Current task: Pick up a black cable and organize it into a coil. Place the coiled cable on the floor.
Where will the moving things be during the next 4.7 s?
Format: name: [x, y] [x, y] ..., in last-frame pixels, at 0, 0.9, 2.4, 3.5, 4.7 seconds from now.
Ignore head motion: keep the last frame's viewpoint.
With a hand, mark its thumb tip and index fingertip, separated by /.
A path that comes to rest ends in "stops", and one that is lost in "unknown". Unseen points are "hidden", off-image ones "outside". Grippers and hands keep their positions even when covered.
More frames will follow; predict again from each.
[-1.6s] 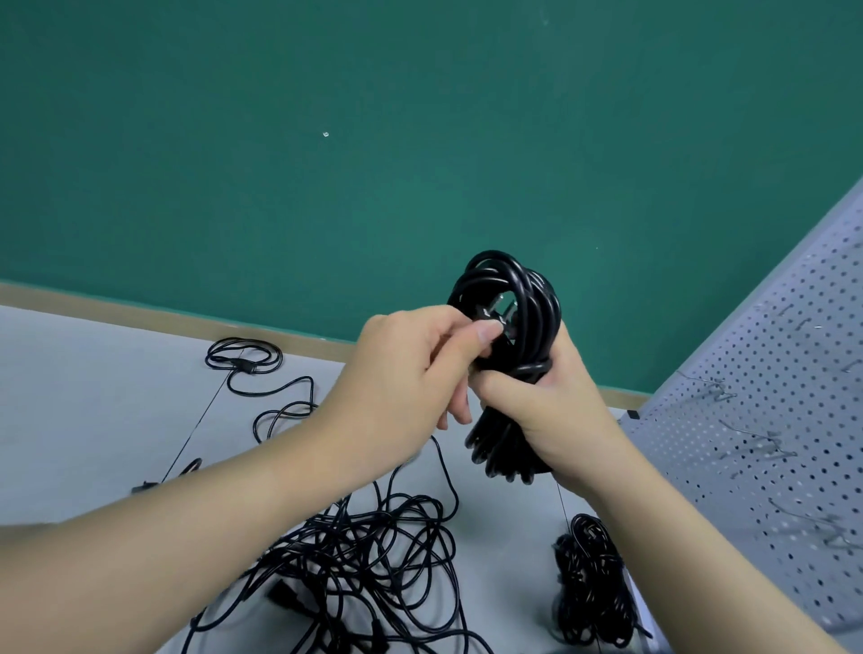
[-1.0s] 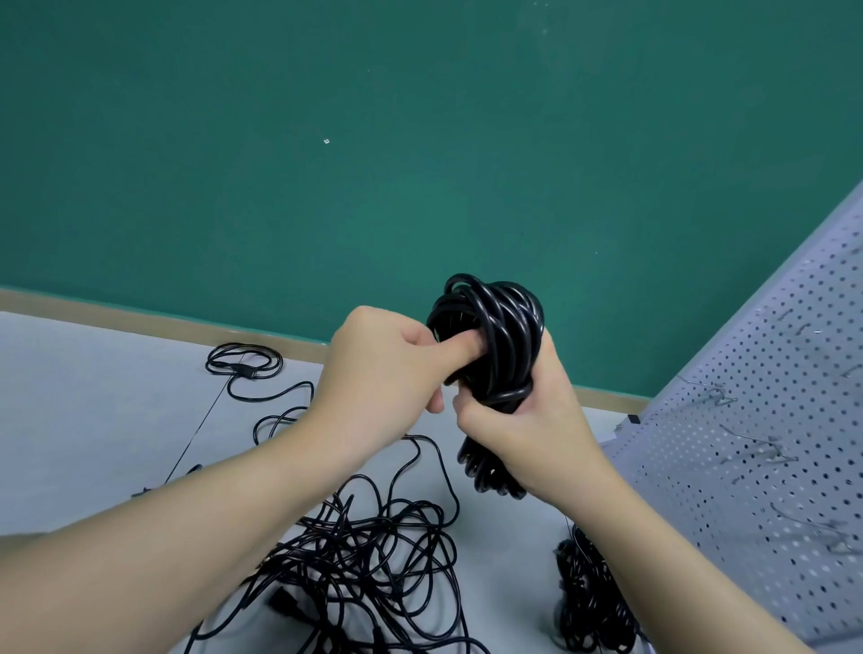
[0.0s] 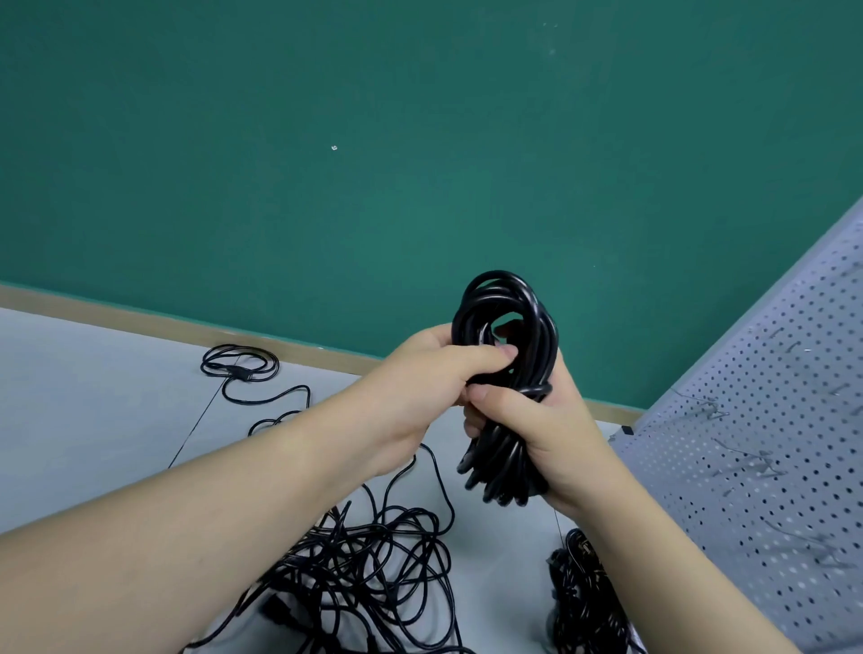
bundled black power cable: [510, 378] [495, 378] [572, 500] [528, 600] [524, 586]
left hand: [511, 352]/[514, 365] [506, 354]/[510, 354] [595, 469]/[600, 481] [540, 566]/[532, 568] [421, 545]/[421, 540]
right hand: [469, 392]/[480, 349] [490, 382]/[497, 332] [615, 470]/[610, 458] [548, 576]/[546, 573] [453, 538]/[432, 518]

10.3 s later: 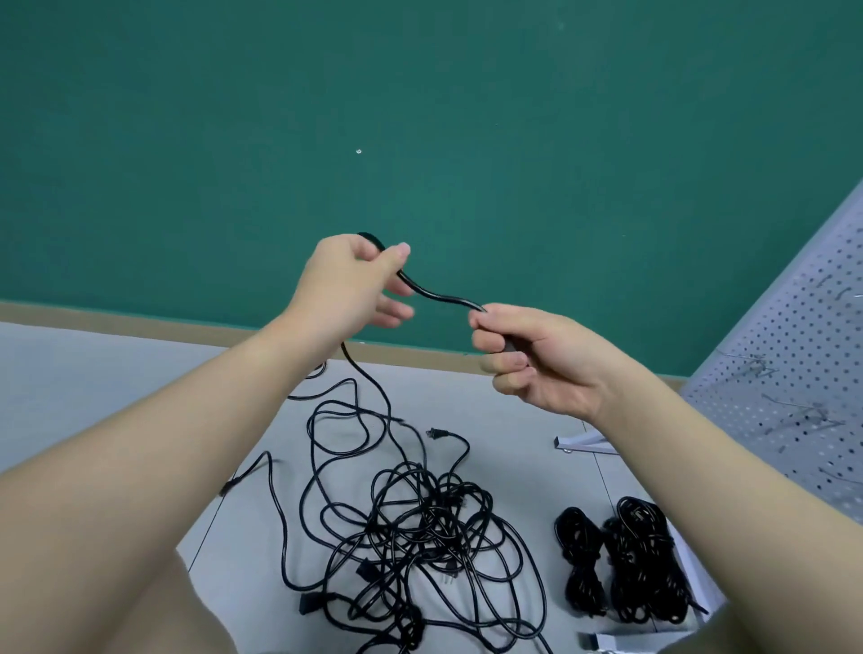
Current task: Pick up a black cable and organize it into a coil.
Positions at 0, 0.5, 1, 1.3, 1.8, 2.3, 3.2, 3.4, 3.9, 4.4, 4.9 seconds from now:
thick black power cable: [425, 293] [501, 285] [547, 305] [534, 299] [502, 250] [481, 266] [523, 318] [539, 310] [603, 317] [503, 348] [521, 332]
left hand: [403, 248]/[386, 267] [453, 302]/[414, 333] [531, 353]/[512, 383] [460, 327]/[418, 359] [425, 252]/[440, 280] [411, 225]/[415, 257] [520, 359]/[497, 394] [530, 379]/[503, 425] [442, 320]/[392, 348] [497, 307]/[464, 314] [469, 276]/[451, 338]
right hand: [474, 323]/[482, 325] [565, 254]/[543, 294] [546, 297]/[531, 308] [594, 282]/[579, 288] [564, 306]/[537, 313] [456, 393]/[485, 398] [506, 299]/[489, 335] [513, 295]/[516, 337] [602, 264]/[607, 280] [474, 356]/[493, 371] [504, 323]/[498, 344]

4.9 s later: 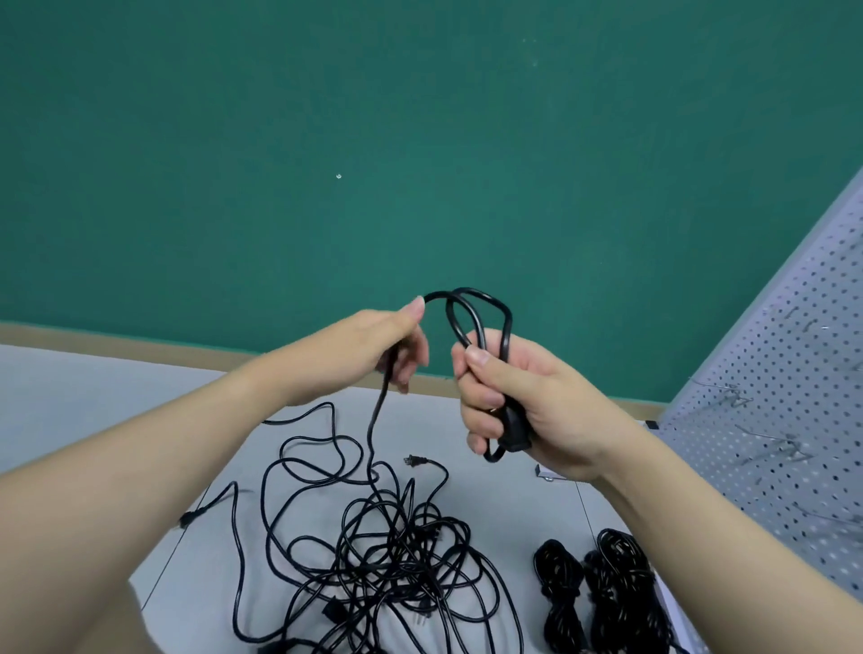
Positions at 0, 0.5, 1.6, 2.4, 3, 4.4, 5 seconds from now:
thick black power cable: [483, 364] [462, 388] [481, 359] [525, 345] [579, 323] [461, 430] [531, 351]
left hand: [432, 306]/[415, 368] [443, 294]/[434, 336] [432, 312]/[442, 374] [495, 399]/[466, 460] [412, 346]/[374, 361] [475, 366]/[422, 373] [411, 318]/[415, 347]
right hand: [462, 356]/[457, 377] [429, 403]/[439, 448] [449, 335]/[442, 374] [498, 327]/[491, 348] [556, 299]/[546, 298] [415, 463]/[400, 481] [493, 346]/[486, 358]

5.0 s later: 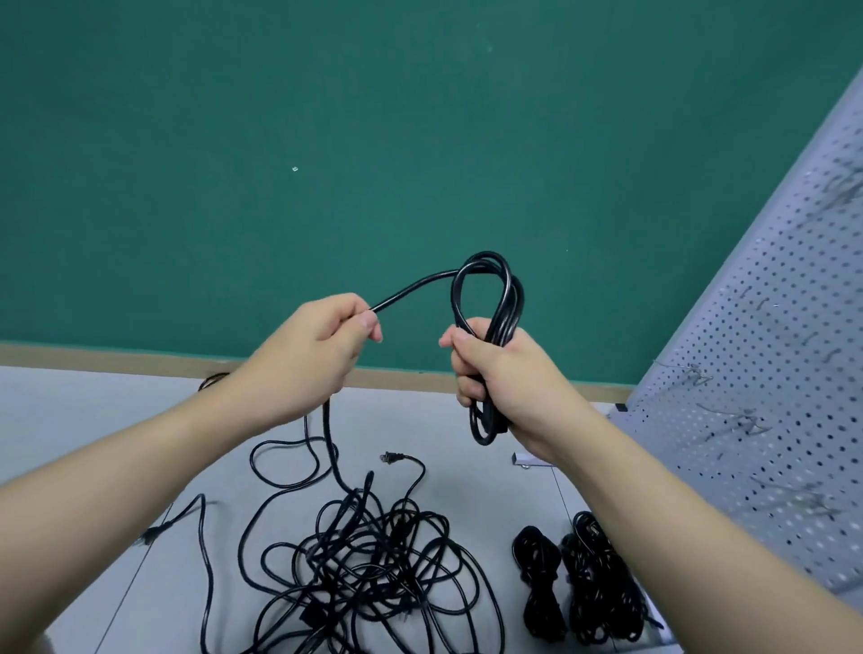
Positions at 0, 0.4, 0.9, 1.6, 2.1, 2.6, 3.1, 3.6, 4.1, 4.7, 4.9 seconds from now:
thick black power cable: [491, 341] [489, 335] [566, 303] [439, 385] [405, 443] [452, 351] [481, 318] [509, 298] [574, 286] [529, 306] [495, 336]
left hand: [366, 314]/[371, 343] [443, 373]/[438, 403] [393, 386]/[355, 423] [413, 370]/[401, 392] [420, 380]/[365, 374] [370, 318]/[364, 356] [415, 319]/[410, 366] [453, 360]/[416, 417] [392, 471]/[365, 457] [437, 444]/[401, 453] [441, 432]/[406, 438]
right hand: [453, 339]/[446, 351] [443, 321]/[437, 347] [536, 272]/[538, 287] [415, 338]/[392, 400] [392, 491]/[367, 501] [416, 375]/[415, 383] [436, 328]/[415, 310] [463, 280]/[463, 298] [541, 260]/[543, 265] [485, 268]/[478, 301] [447, 296]/[446, 341]

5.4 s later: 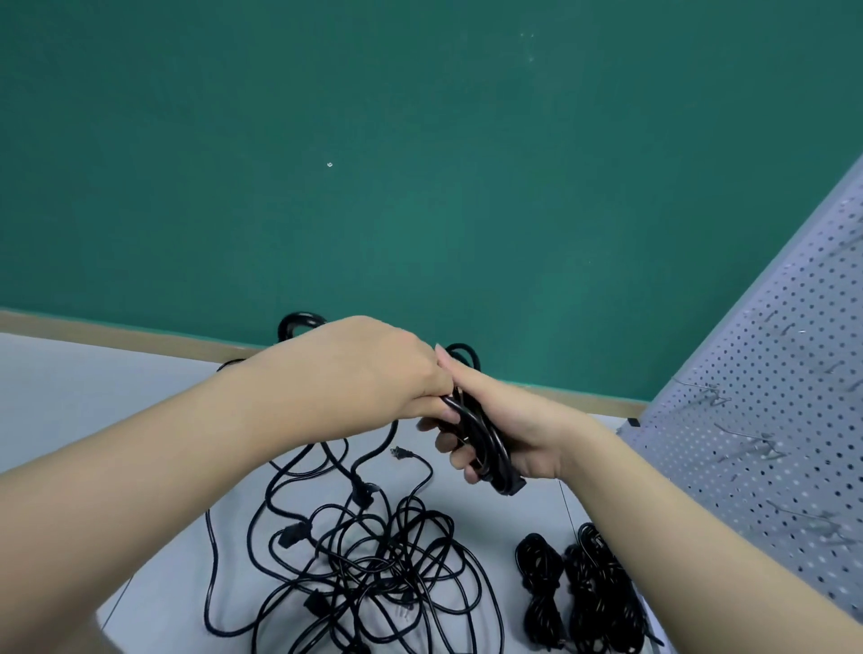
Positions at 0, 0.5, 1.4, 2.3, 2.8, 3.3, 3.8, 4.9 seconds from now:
thick black power cable: [476, 421] [518, 367] [492, 394] [485, 427] [497, 410] [525, 369] [511, 364] [532, 341]
left hand: [467, 410]/[428, 404] [448, 350]/[414, 352] [458, 382]/[454, 391] [445, 363]/[391, 363] [391, 304]/[407, 282] [360, 309]/[352, 333] [413, 258]/[347, 316] [459, 383]/[448, 407]
right hand: [433, 350]/[432, 428] [489, 353]/[484, 354] [465, 315]/[449, 401] [486, 455]/[437, 472] [504, 446]/[449, 442] [517, 413]/[470, 377] [487, 398]/[458, 371] [494, 315]/[497, 321]

